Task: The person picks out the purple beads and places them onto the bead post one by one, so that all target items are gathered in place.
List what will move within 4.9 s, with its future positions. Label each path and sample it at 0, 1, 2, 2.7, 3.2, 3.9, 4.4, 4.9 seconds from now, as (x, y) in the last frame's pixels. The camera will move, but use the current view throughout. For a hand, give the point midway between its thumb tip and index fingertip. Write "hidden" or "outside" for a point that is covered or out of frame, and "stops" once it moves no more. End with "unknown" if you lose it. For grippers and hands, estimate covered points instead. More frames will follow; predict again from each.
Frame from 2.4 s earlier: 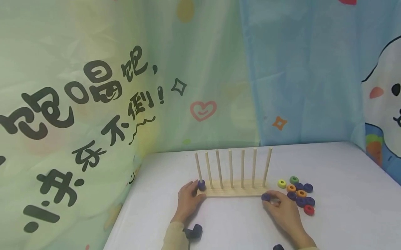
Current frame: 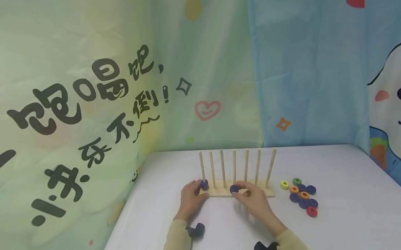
purple bead: (234, 189) (229, 174) (221, 160) (214, 153) (209, 147) (201, 149) (199, 151) (200, 154)
right hand: (237, 187) (232, 173) (225, 159) (218, 151) (213, 145) (206, 148) (205, 149) (205, 152)

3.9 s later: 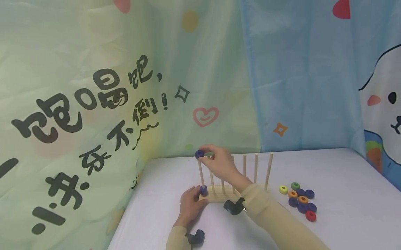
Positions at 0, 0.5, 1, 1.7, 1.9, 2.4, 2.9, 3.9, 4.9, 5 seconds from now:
purple bead: (199, 154) (198, 156) (199, 159) (203, 185) stops
right hand: (204, 153) (203, 154) (203, 157) (204, 158) (203, 158) (206, 159) (211, 161) (223, 180) (242, 193) (244, 194)

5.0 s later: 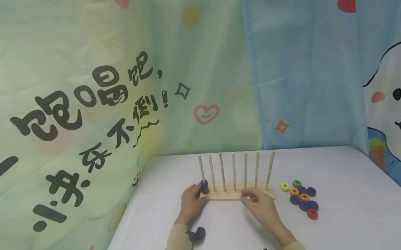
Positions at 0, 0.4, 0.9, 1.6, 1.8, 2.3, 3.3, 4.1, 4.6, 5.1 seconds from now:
purple bead: (313, 206) (313, 206) (313, 206) (313, 206) (313, 206) hidden hidden (316, 203) (318, 203) (316, 195)
right hand: (245, 192) (250, 197) (257, 197) (276, 193) (283, 192) (296, 190) (315, 196) (320, 199) (321, 200) (318, 193)

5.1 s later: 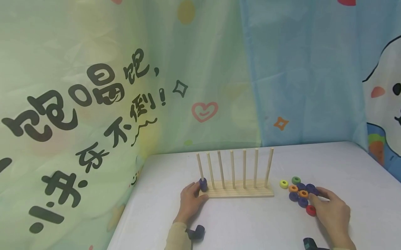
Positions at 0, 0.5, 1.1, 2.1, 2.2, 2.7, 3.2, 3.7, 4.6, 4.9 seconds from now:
purple bead: (315, 192) (303, 190) (282, 192) (255, 202) (253, 203) (247, 205) (239, 201) (232, 189) (220, 177) (217, 171)
right hand: (317, 190) (304, 187) (283, 189) (257, 199) (255, 200) (249, 202) (242, 199) (234, 186) (222, 175) (219, 169)

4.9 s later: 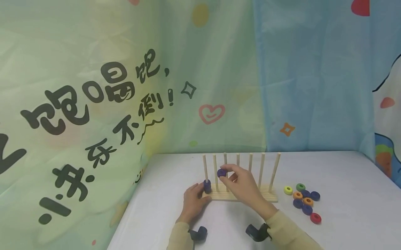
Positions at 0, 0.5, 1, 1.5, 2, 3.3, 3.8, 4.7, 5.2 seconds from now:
purple bead: (222, 173) (215, 165) (212, 160) (208, 153) (205, 153) (204, 157) (207, 179) stops
right hand: (225, 171) (219, 164) (217, 160) (213, 152) (210, 152) (208, 155) (210, 154) (226, 172) (240, 179)

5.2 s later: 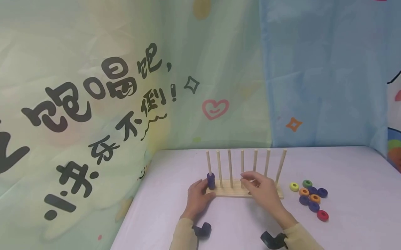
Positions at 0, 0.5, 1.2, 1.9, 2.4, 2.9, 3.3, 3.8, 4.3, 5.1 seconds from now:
purple bead: (314, 207) (314, 207) (314, 207) (314, 207) (314, 207) (314, 207) (315, 207) (316, 206) (312, 199) (295, 196)
right hand: (245, 176) (263, 187) (274, 190) (300, 194) (315, 196) (321, 200) (320, 202) (318, 204) (313, 196) (296, 193)

